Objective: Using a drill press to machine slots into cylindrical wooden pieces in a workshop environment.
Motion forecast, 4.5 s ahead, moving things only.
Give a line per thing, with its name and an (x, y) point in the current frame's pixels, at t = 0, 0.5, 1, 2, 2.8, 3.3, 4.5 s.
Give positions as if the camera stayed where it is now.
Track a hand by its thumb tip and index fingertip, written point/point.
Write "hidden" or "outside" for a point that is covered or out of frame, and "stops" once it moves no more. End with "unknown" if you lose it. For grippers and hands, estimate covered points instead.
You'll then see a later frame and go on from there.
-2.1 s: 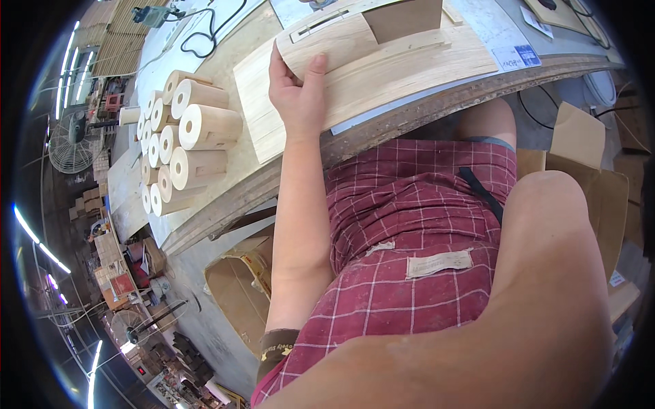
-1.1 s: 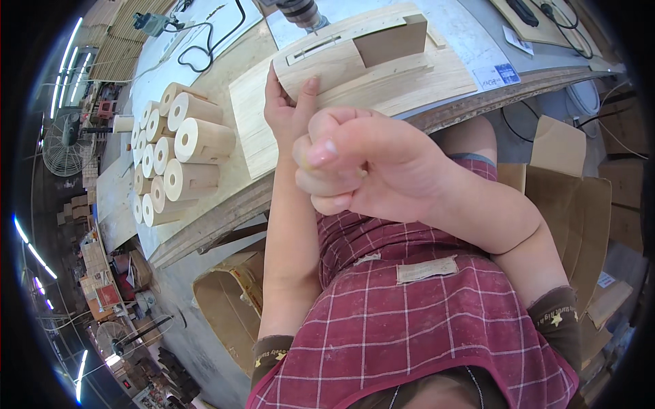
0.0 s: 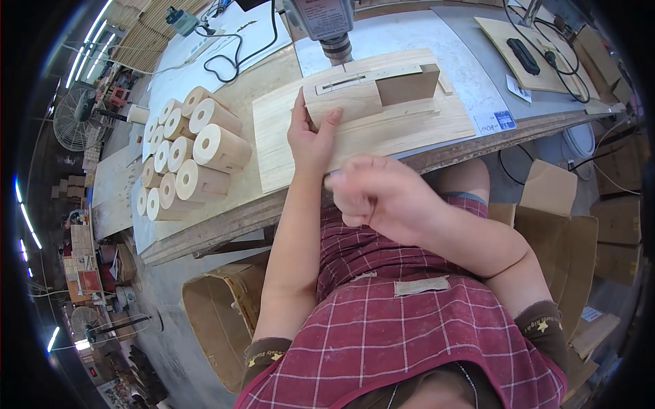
right hand: (336, 191)/(364, 204) (413, 276)/(444, 265) outside outside/(395, 405) (316, 196)/(358, 199) (346, 218)/(342, 224) (437, 108)/(447, 67)

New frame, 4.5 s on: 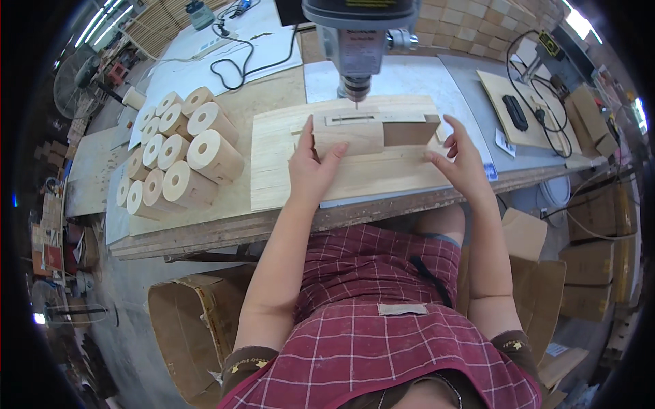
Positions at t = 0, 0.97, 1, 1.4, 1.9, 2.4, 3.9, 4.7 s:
grooved wooden cylinder: (348, 134) (347, 130) (347, 131) (342, 132) (342, 131) (338, 132) (364, 130) (365, 131)
wooden jig with slotted guide strip: (401, 134) (402, 129) (401, 129) (394, 128) (394, 127) (392, 130) (416, 126) (403, 127)
drill press feed lever with red knob: hidden hidden hidden (429, 5) (437, 28) (421, 63) (429, 51) (420, 81)
left hand: (346, 147)/(312, 121) (348, 155)/(310, 121) (349, 154)/(310, 122) (347, 152)/(305, 121) (346, 151)/(305, 119) (343, 153)/(304, 120) (365, 148)/(324, 115) (365, 149)/(324, 115)
right hand: (430, 155)/(446, 118) (410, 141)/(426, 135) (413, 144)/(428, 137) outside outside/(448, 6) (429, 86)/(424, 74) (438, 51)/(445, 71) (414, 105)/(414, 104)

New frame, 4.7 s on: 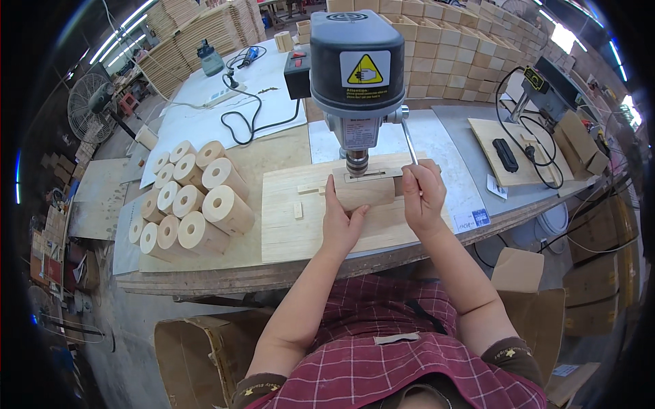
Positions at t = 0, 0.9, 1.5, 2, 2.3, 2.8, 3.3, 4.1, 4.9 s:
grooved wooden cylinder: (364, 190) (366, 188) (349, 211) (295, 230) (292, 228) (339, 230) (363, 205) (354, 188) (346, 190)
wooden jig with slotted guide strip: (399, 185) (410, 183) (413, 207) (427, 212) (425, 218) (408, 221) (407, 203) (399, 185) (391, 186)
drill press feed lever with red knob: (410, 148) (411, 61) stops
left hand: (365, 207)/(328, 176) (363, 208)/(331, 177) (339, 236)/(309, 193) (272, 216)/(262, 203) (265, 212)/(260, 202) (304, 214)/(303, 202) (353, 202)/(334, 181) (355, 203)/(318, 173) (349, 206)/(311, 178)
right hand: (407, 170)/(407, 169) (423, 95)/(418, 86) (436, 190)/(433, 180) (468, 203)/(466, 186) (466, 211)/(465, 193) (443, 213)/(442, 196) (420, 201)/(424, 184) (410, 183)/(416, 163) (448, 30)/(440, 26)

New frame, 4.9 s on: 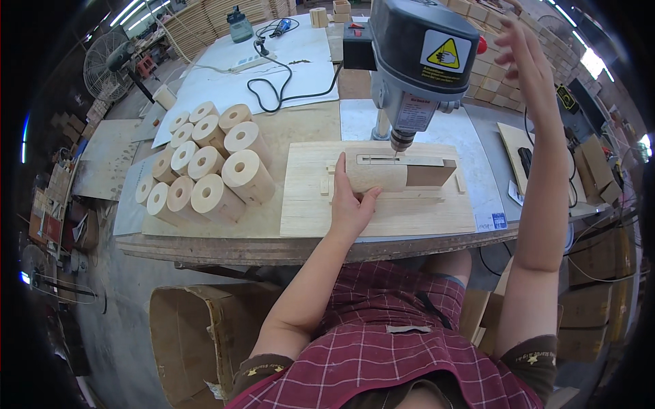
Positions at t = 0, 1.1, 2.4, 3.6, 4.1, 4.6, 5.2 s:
grooved wooden cylinder: (377, 172) (372, 172) (382, 172) (391, 172) stops
drill press feed lever with red knob: (480, 47) (475, 123) (479, 97) (477, 128) (467, 137) (465, 138) (470, 134)
left hand: (377, 188)/(342, 154) (374, 188)/(340, 153) (382, 189)/(350, 155) (390, 189)/(358, 156) stops
right hand: (508, 36)/(497, 30) (473, 127)/(473, 132) (473, 61)/(477, 74) (463, 139)/(464, 149) (451, 156)/(452, 155) (448, 153)/(450, 155) (457, 147)/(460, 151)

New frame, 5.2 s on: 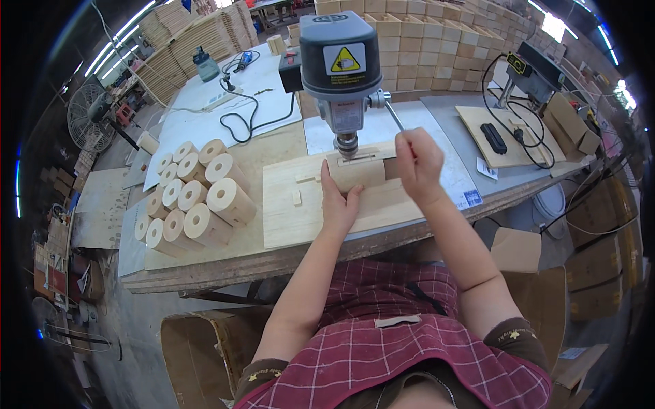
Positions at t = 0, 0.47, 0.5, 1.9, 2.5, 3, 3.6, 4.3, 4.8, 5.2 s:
grooved wooden cylinder: (357, 172) (359, 173) (358, 173) (270, 193) (244, 223) (153, 187) (149, 194) hidden hidden hidden
wooden jig with slotted guide strip: (392, 168) (400, 167) (400, 167) (412, 189) (402, 188) (401, 189) (393, 191) (414, 190) (404, 186) (398, 182)
drill press feed lever with red knob: (396, 120) (388, 62) (388, 63) (392, 47) stops
left hand: (357, 188)/(324, 164) (355, 190)/(325, 161) (353, 191)/(325, 160) (241, 204)/(256, 196) (202, 215)/(217, 196) (150, 183)/(135, 168) (154, 184)/(139, 175) (329, 217)/(320, 194) (317, 211)/(306, 191) (308, 212)/(298, 192)
right hand: (397, 135)/(400, 139) (373, 28)/(380, 35) (373, 31)/(380, 35) (434, 178)/(432, 169) (424, 180)/(422, 167) (421, 184)/(426, 161) (412, 198)/(428, 167) (491, 321)/(494, 320) (441, 317)/(442, 315) (441, 296)/(451, 285)

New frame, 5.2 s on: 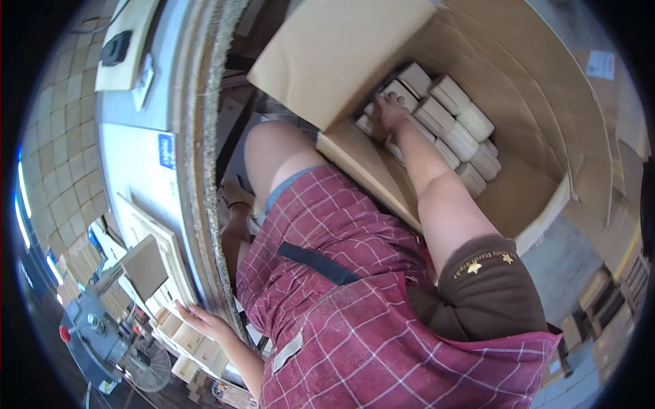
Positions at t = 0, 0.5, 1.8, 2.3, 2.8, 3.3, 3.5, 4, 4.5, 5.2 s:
grooved wooden cylinder: hidden hidden (200, 335) (187, 323) (185, 309) (188, 304) (181, 297) (154, 275) (158, 283) (159, 281)
wooden jig with slotted guide strip: (149, 271) (152, 280) (152, 280) (152, 280) (172, 244) (181, 255) (173, 254) (145, 237) (148, 254) (147, 248)
drill press feed lever with red knob: (70, 333) (70, 333) hidden hidden hidden hidden hidden hidden hidden (85, 323)
left hand: (189, 308)/(176, 303) (200, 301)/(187, 297) (224, 337)/(189, 354) (191, 334)/(178, 329) (175, 322)/(177, 309) (172, 323)/(178, 302) (169, 320)/(172, 296) (172, 282)/(155, 285) (172, 285)/(157, 292) (172, 284)/(158, 291)
right hand: (379, 123)/(378, 99) (378, 123)/(381, 103) (199, 328)/(192, 310) (155, 296)/(134, 281) (159, 242)/(146, 241) (170, 257)/(155, 253) (167, 262)/(151, 255) (140, 231)/(129, 220) (132, 260)/(120, 238) (61, 339)/(53, 312)

